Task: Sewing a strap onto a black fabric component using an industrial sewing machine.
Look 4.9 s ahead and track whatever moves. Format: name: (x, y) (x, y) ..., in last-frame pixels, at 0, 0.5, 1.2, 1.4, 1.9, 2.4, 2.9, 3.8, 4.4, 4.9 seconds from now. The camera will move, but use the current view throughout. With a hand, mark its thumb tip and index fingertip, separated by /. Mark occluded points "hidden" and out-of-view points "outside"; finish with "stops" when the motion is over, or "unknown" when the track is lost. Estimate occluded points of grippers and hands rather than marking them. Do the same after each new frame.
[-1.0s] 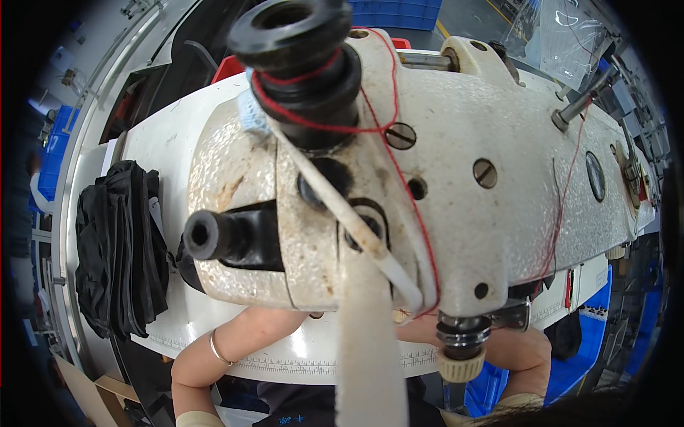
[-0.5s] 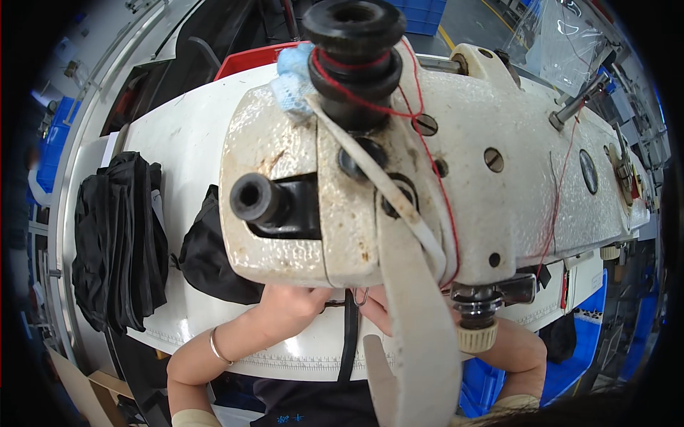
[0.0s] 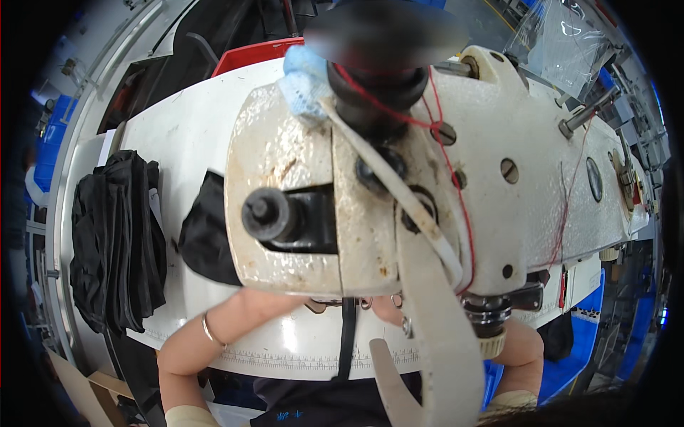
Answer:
black zippered fabric pouch: (212, 237) (230, 221) (228, 218) (231, 218) (241, 221) (256, 260) (247, 297) (245, 246) (309, 296) (300, 295)
black webbing strap: (348, 326) (355, 318) (356, 317) (355, 315) (355, 310) (353, 313) (358, 330) (356, 304) (367, 307) (365, 296)
left hand: (332, 289)/(350, 267) (333, 277)/(352, 261) (334, 273)/(355, 256) (336, 269)/(353, 253) (340, 267)/(345, 258) (333, 288)/(353, 268) (338, 314)/(351, 297) (327, 294)/(334, 282) (332, 373)/(345, 367) (312, 374)/(323, 357)
right hand: (374, 299)/(380, 288) (367, 306)/(353, 276) (375, 309)/(361, 282) (377, 302)/(370, 291) (396, 292)/(389, 284) (383, 302)/(375, 287) (383, 324)/(379, 315) (381, 315)/(368, 299) (382, 367)/(373, 357) (382, 364)/(374, 353)

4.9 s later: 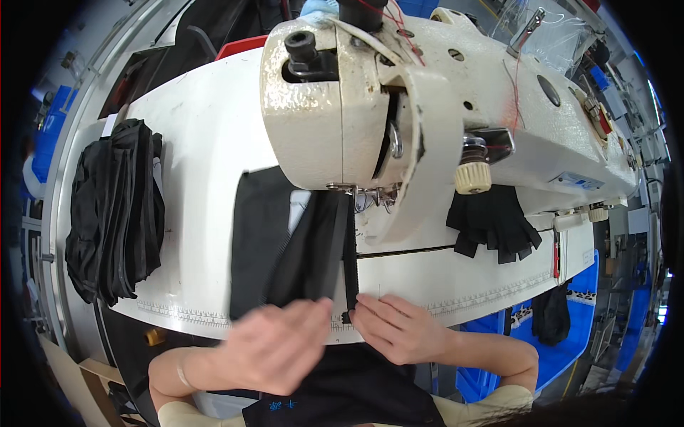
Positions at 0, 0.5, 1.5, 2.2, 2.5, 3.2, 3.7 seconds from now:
black zippered fabric pouch: (286, 248) (295, 260) (267, 282) hidden hidden (260, 245) (269, 271)
left hand: (301, 333)/(311, 312) (329, 338)/(340, 321) (327, 297)/(344, 271) (301, 265)/(328, 250) (305, 271)/(328, 250) (309, 272)/(328, 254) (328, 293)/(340, 274)
right hand: (372, 329)/(363, 317) (374, 336)/(368, 322) (374, 295)/(369, 281) (368, 269)/(369, 262) (362, 265)/(360, 255) (378, 293)/(368, 274) (374, 297)/(363, 278)

